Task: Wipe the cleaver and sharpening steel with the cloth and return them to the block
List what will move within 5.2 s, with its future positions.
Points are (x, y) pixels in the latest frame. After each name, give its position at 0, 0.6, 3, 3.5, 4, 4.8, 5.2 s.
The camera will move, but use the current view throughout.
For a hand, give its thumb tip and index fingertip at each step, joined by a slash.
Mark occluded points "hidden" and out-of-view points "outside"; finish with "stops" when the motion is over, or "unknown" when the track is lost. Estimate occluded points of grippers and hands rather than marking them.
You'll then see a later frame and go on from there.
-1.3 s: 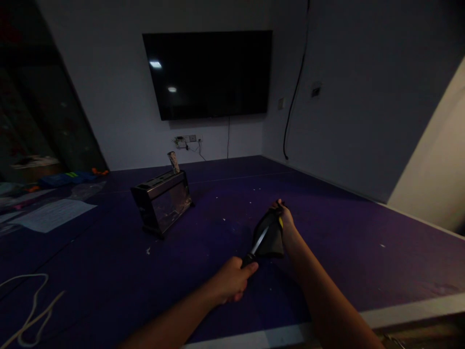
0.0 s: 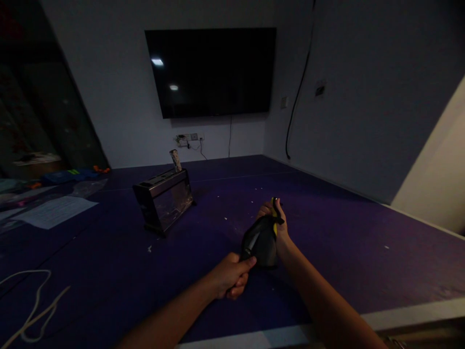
black-handled sharpening steel: (250, 250) (247, 246) (117, 165) (146, 141) (157, 147) (161, 156) (160, 162)
yellow and grey cloth: (264, 241) (261, 244) (277, 225) (268, 226) (290, 232) (329, 242) (329, 242)
left hand: (257, 257)/(247, 272) (253, 254)/(243, 268) (88, 160)/(85, 163) (144, 122)/(146, 126) (163, 159)/(166, 162) (162, 165)/(172, 165) (144, 176)/(122, 181)
right hand: (278, 197)/(272, 210) (261, 203)/(263, 216) (304, 204)/(285, 200) (288, 199)/(268, 202) unknown

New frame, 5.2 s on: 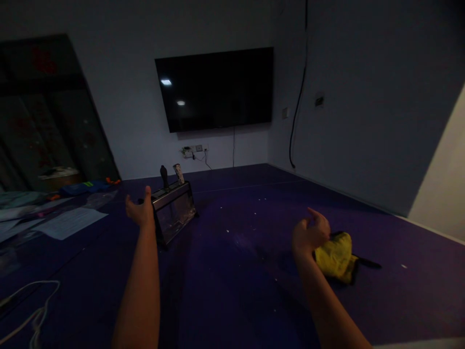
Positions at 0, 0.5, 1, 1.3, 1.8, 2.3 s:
black-handled sharpening steel: (164, 175) (164, 175) (178, 156) (202, 152) (232, 160) hidden
black and steel knife block: (173, 211) (171, 209) (183, 199) (205, 198) (227, 199) hidden
cleaver with patterned handle: (179, 174) (179, 174) (198, 157) (226, 153) (255, 164) hidden
left hand: (148, 189)/(129, 194) (160, 197)/(137, 198) (163, 183)/(148, 179) (177, 179)/(171, 172) (203, 185)/(196, 173) (196, 180)/(200, 183)
right hand: (307, 221)/(307, 209) (299, 221)/(295, 211) (277, 212)/(277, 202) (249, 189)/(255, 174) (252, 179)/(261, 164) unknown

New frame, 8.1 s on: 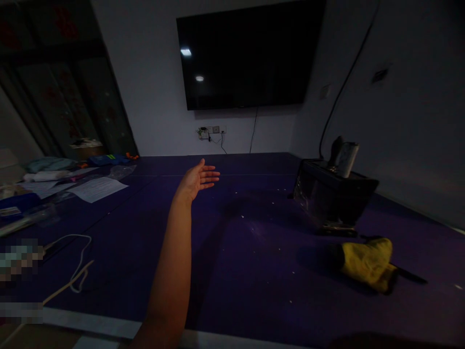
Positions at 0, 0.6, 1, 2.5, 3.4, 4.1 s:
black-handled sharpening steel: (335, 152) (335, 152) (335, 152) (332, 145) (240, 123) (203, 140)
black and steel knife block: (333, 196) (333, 196) (333, 196) (322, 190) (231, 183) (205, 183)
cleaver with patterned handle: (347, 160) (347, 160) (347, 160) (346, 154) (274, 134) (224, 142)
left hand: (207, 161)/(215, 170) (210, 163)/(211, 171) (220, 160)/(221, 172) (207, 162)/(206, 165) unknown

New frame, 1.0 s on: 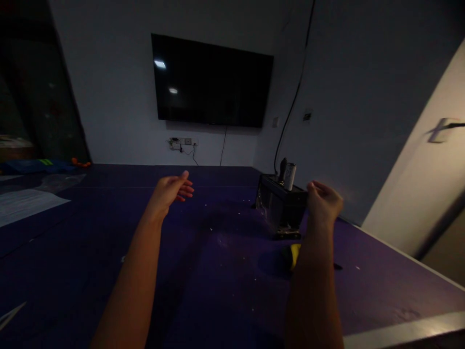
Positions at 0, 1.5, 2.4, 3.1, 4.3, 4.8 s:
black-handled sharpening steel: (282, 169) (280, 164) (208, 141) (173, 152) (154, 164) (155, 164)
black and steel knife block: (281, 206) (275, 200) (199, 196) (173, 196) (158, 204) (159, 204)
cleaver with patterned handle: (290, 175) (289, 172) (237, 153) (194, 156) (173, 164) (174, 163)
left hand: (189, 173)/(190, 185) (176, 175)/(175, 178) unknown
right hand: (306, 182)/(311, 182) (279, 190)/(306, 189) (230, 182)/(232, 175) (255, 170)/(250, 162) (271, 167)/(258, 165) (281, 168)/(266, 165)

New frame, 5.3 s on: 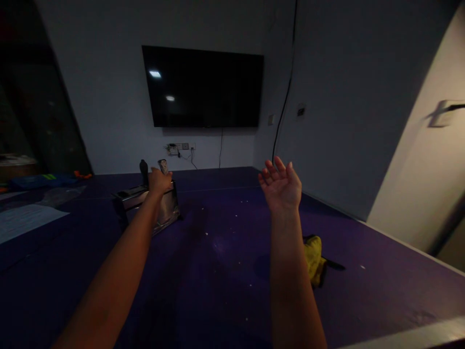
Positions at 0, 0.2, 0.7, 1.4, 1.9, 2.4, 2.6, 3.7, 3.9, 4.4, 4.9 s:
yellow and grey cloth: (314, 259) (314, 259) (314, 259) (314, 259) (314, 259) (314, 259) (314, 259) (214, 215) (218, 213) (230, 248) (216, 239)
cleaver with patterned handle: (163, 167) (163, 168) (156, 167) (192, 205) (213, 216) (192, 224) (183, 220) (203, 225) (204, 227) (193, 217) (200, 221)
left hand: (173, 174)/(166, 172) (171, 175)/(167, 174) (161, 144)/(159, 149) (208, 252)/(220, 250) (204, 260)/(213, 254) (211, 252)/(206, 264) (204, 245)/(196, 260) (215, 264)/(204, 270) (215, 265)/(204, 274) (207, 252)/(200, 262) (212, 259)/(201, 267)
right hand: (290, 163)/(275, 161) (292, 164)/(276, 161) (290, 162)/(274, 161) (206, 188)/(206, 197) (220, 220)/(224, 223) (229, 219)/(232, 217) (277, 224)/(285, 214) (220, 230)/(208, 213) (219, 227)/(214, 209) (211, 242)/(195, 234) (222, 232)/(207, 223)

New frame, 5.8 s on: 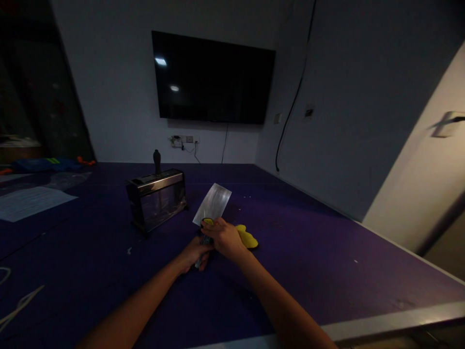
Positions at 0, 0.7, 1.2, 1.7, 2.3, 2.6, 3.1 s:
yellow and grey cloth: (244, 237) (259, 223) (245, 237) (257, 222) (244, 238) (255, 233) (263, 240)
cleaver with patterned handle: (212, 207) (224, 220) (217, 207) (225, 223) (225, 210) (223, 224) (217, 212)
left hand: (218, 244)/(207, 256) (225, 257)/(213, 262) (220, 247)/(209, 258) (226, 259)/(212, 264) (225, 251)/(208, 262) (227, 258)/(212, 263) (212, 232)/(215, 249)
right hand: (211, 236)/(200, 231) (248, 214)/(241, 198) (212, 235)/(200, 228) (244, 214)/(234, 201) (211, 233)/(199, 226) (233, 217)/(222, 206) (257, 216)/(252, 201)

